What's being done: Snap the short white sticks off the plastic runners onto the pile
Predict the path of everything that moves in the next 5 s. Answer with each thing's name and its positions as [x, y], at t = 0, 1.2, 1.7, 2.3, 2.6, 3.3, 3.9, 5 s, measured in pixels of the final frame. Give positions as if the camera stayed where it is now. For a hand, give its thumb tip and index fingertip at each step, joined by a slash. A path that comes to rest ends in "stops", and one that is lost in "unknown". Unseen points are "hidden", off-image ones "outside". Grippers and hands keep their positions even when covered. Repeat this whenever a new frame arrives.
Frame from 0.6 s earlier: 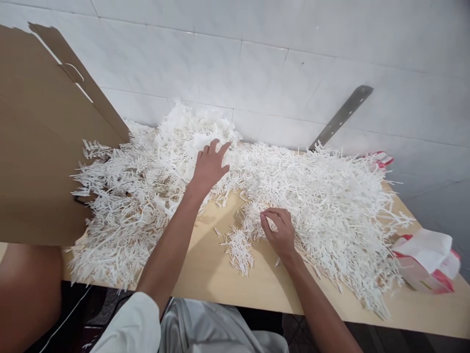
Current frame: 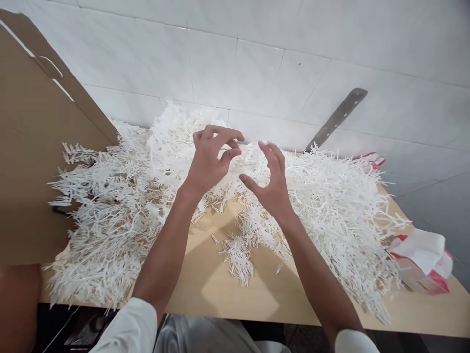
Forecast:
white plastic runner with short sticks: [236, 152] [265, 154] [260, 163] [270, 164] [264, 167] [256, 172] [251, 172] [249, 193]
left hand: [240, 148]/[239, 143] [245, 160]/[249, 157] [247, 164]/[258, 162] [265, 165]/[264, 167] [258, 163]/[258, 169] [247, 176]/[238, 182] [247, 176]/[250, 171] [246, 195]/[245, 195]
right hand: [243, 178]/[254, 152] [289, 152]/[279, 147] [268, 165]/[266, 162] [277, 161]/[273, 163] [272, 174]/[269, 177] [266, 169]/[260, 170] [255, 179]/[255, 176] [250, 198]/[250, 198]

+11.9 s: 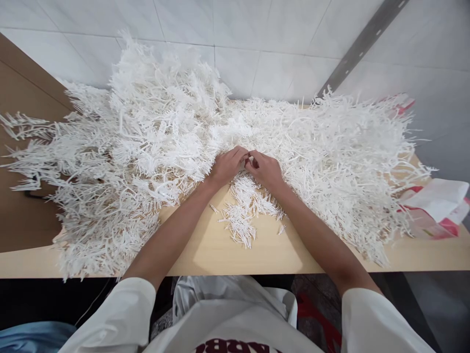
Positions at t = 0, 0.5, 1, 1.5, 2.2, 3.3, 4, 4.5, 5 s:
white plastic runner with short sticks: [249, 157] [247, 160] [239, 158] [246, 153] [248, 154] [247, 157] [248, 152] stops
left hand: [246, 155]/[246, 156] [246, 157]/[245, 162] [235, 145]/[236, 149] [244, 153]/[244, 153] [241, 155]/[247, 154] [244, 154]/[242, 156] [243, 153]/[242, 154] unknown
right hand: [249, 161]/[248, 161] [248, 163]/[252, 172] [248, 170]/[250, 175] [246, 158]/[244, 157] [251, 156]/[249, 156] [250, 157]/[248, 158] [252, 157]/[249, 149] [247, 164]/[248, 171] [246, 158]/[245, 147]

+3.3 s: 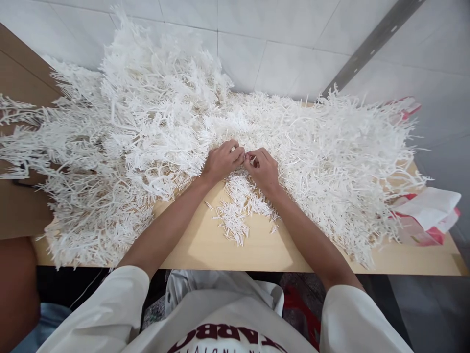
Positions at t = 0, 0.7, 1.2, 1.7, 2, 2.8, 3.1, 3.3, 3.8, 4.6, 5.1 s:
right hand: [248, 155]/[246, 156] [250, 155]/[247, 146] [244, 162]/[245, 169] [243, 156]/[243, 144] [244, 155]/[243, 148] [247, 153]/[247, 149] [246, 154]/[245, 153] [246, 154]/[247, 156] [246, 157]/[245, 148] [245, 154]/[243, 150] [248, 162]/[248, 165]

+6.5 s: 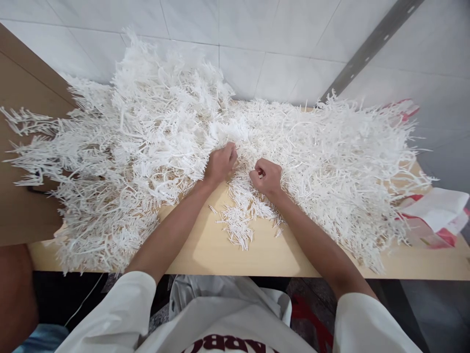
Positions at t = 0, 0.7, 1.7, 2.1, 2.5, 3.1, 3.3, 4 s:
white plastic runner with short sticks: [238, 154] [248, 154] [245, 156] [247, 155] [243, 154] [245, 156] [247, 156] [247, 159]
left hand: [239, 153]/[237, 156] [244, 158]/[245, 156] stops
right hand: [254, 169]/[259, 173] [248, 161]/[247, 160] [246, 162]/[245, 163] [254, 155]/[253, 159] [248, 160]/[243, 149] [254, 155]/[253, 155] [254, 156]/[254, 157] [247, 159]/[250, 166]

